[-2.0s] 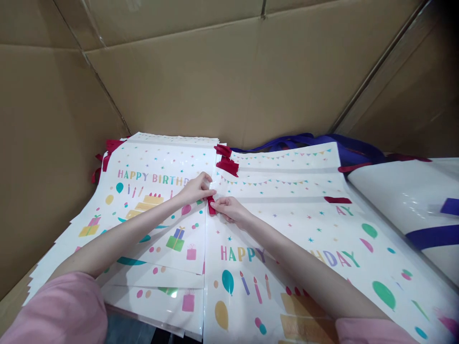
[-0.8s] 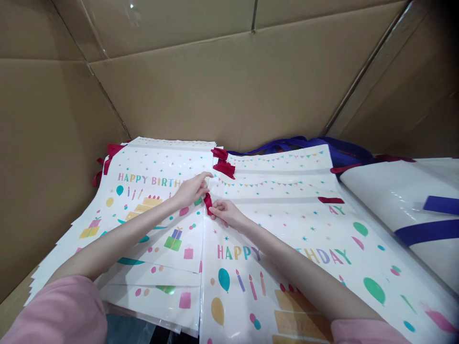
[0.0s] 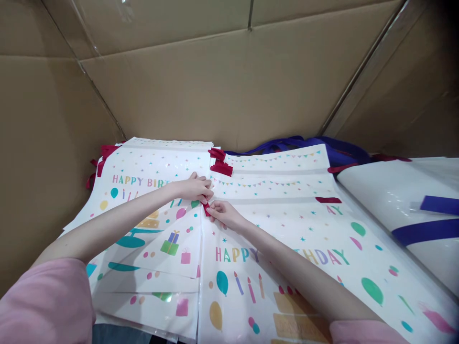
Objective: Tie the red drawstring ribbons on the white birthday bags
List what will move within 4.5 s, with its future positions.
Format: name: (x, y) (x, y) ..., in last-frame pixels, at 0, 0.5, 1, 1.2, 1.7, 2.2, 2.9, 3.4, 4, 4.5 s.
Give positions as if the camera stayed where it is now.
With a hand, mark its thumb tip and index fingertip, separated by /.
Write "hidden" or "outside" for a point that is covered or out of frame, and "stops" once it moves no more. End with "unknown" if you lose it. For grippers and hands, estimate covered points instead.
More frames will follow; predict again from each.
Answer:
white birthday bag with red drawstring: (278, 271) (278, 271) (292, 283) (294, 285) (299, 282) (299, 282) (299, 283) (296, 279) (312, 287) (309, 284)
left hand: (208, 201)/(203, 201) (205, 195)/(209, 196) (210, 204)/(214, 200) (213, 202)/(211, 204) (210, 203)/(214, 204) (214, 204)/(210, 204) (214, 207)/(216, 211) (213, 205)/(211, 207) (226, 205)/(224, 208) (222, 204)/(222, 208)
right hand: (205, 208)/(211, 214) (205, 211)/(210, 217) (214, 218)/(219, 225) (216, 220)/(221, 225) (220, 219)/(226, 225) (218, 219)/(224, 225) (213, 220)/(223, 225) (214, 219)/(221, 223) (227, 220)/(235, 224) (223, 221)/(231, 224)

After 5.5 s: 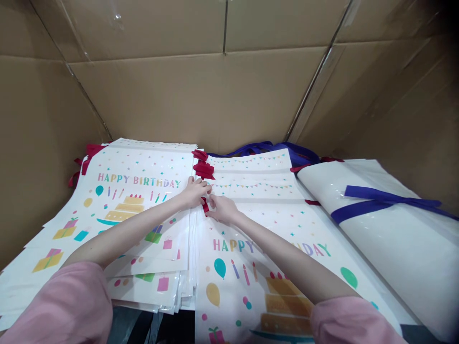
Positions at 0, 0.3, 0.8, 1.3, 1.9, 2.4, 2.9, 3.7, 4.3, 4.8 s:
white birthday bag with red drawstring: (271, 260) (270, 259) (269, 259) (270, 260) (270, 262) (265, 262) (265, 262) (260, 260) (261, 254) (262, 236)
left hand: (204, 200)/(207, 194) (203, 203)/(201, 205) (204, 202)/(207, 195) (204, 204)/(211, 194) (202, 204)/(210, 196) (202, 205)/(208, 198) (200, 204)/(208, 199) (202, 205)/(211, 190) (206, 198)/(202, 174) (214, 186)/(212, 164)
right hand: (207, 214)/(211, 209) (207, 213)/(205, 211) (207, 213)/(205, 212) (207, 215)/(206, 212) (303, 200)/(298, 197) (300, 206)/(300, 200) unknown

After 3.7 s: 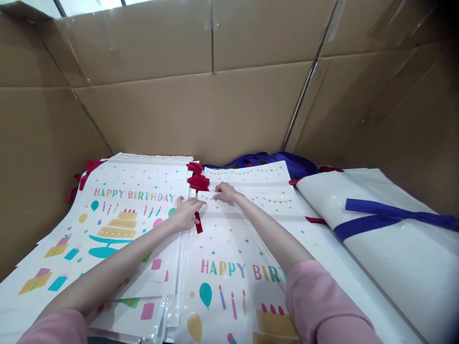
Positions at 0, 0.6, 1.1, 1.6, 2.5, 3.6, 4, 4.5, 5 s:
white birthday bag with red drawstring: (258, 282) (256, 276) (255, 257) (199, 276) (190, 272) stops
left hand: (196, 220)/(206, 204) (199, 213)/(196, 187) (203, 202)/(203, 178) (158, 202)/(163, 185) (150, 212)/(151, 198) (151, 213)/(150, 199) (150, 213)/(152, 201) stops
right hand: (214, 198)/(218, 196) (218, 185)/(224, 183) (237, 172)/(247, 170) (247, 198)/(257, 196) (257, 216)/(263, 218) (265, 216)/(269, 217) (263, 217)/(269, 212) (263, 217)/(269, 217) (266, 216)/(269, 213)

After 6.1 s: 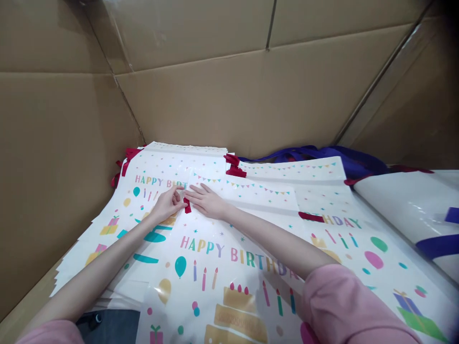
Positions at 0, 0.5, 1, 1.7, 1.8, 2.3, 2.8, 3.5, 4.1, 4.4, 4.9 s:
left hand: (187, 204)/(185, 191) (182, 218)/(188, 215) (182, 220)/(190, 218) (180, 220)/(189, 217) (179, 220)/(188, 218) (187, 204)/(190, 191) (186, 206)/(194, 198) stops
right hand: (194, 206)/(184, 198) (195, 207)/(185, 201) (195, 207)/(185, 201) (199, 218)/(188, 215) (198, 218)/(188, 215) (198, 219)/(187, 215) (229, 231)/(215, 219) (306, 217)/(311, 217) (320, 215)/(316, 214) (321, 216)/(318, 214) (285, 189)/(283, 185)

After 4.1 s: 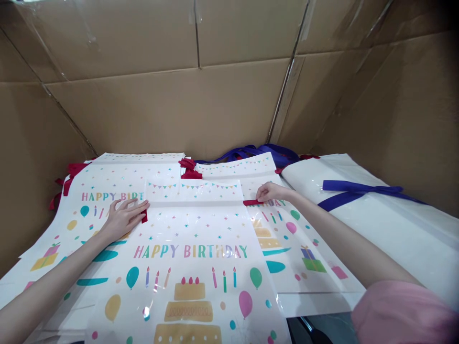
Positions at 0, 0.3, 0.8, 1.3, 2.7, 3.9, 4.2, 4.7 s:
white birthday bag with red drawstring: (190, 264) (191, 264) (193, 263) (193, 261) (193, 259) (194, 252) (195, 254) (197, 255)
left hand: (144, 214)/(151, 205) (144, 214)/(151, 204) (145, 214)/(151, 203) (155, 199)/(160, 192) (176, 194)/(180, 194) (148, 174)/(146, 167) (146, 167)/(140, 159) (150, 161)/(133, 156)
right hand: (258, 202)/(258, 201) (258, 202)/(259, 201) (233, 185)/(231, 181) (212, 182)/(210, 182) (221, 192)/(217, 197) (236, 167)/(241, 159) (236, 158)/(249, 154) (238, 146)/(257, 151)

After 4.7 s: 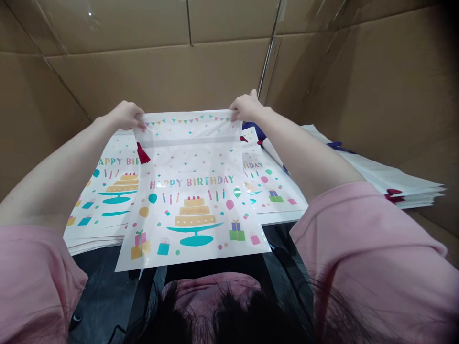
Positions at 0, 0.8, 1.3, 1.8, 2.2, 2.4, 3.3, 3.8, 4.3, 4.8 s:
white birthday bag with red drawstring: (192, 190) (224, 187) (238, 184) (238, 185) (238, 185) (238, 185) (235, 180) (231, 178) stops
left hand: (152, 126)/(137, 122) (184, 134)/(184, 134) (197, 137)/(201, 138) (202, 139)/(206, 140) (204, 139)/(209, 140) (206, 140)/(212, 142) (197, 147)/(197, 149) (187, 149)/(191, 151) (167, 143)/(171, 134) (155, 158)/(154, 145)
right hand: (223, 112)/(239, 117) (258, 120)/(256, 125) (259, 129)/(257, 132) (259, 132)/(256, 133) (259, 133)/(256, 134) (259, 134)/(256, 135) (221, 153)/(220, 145) unknown

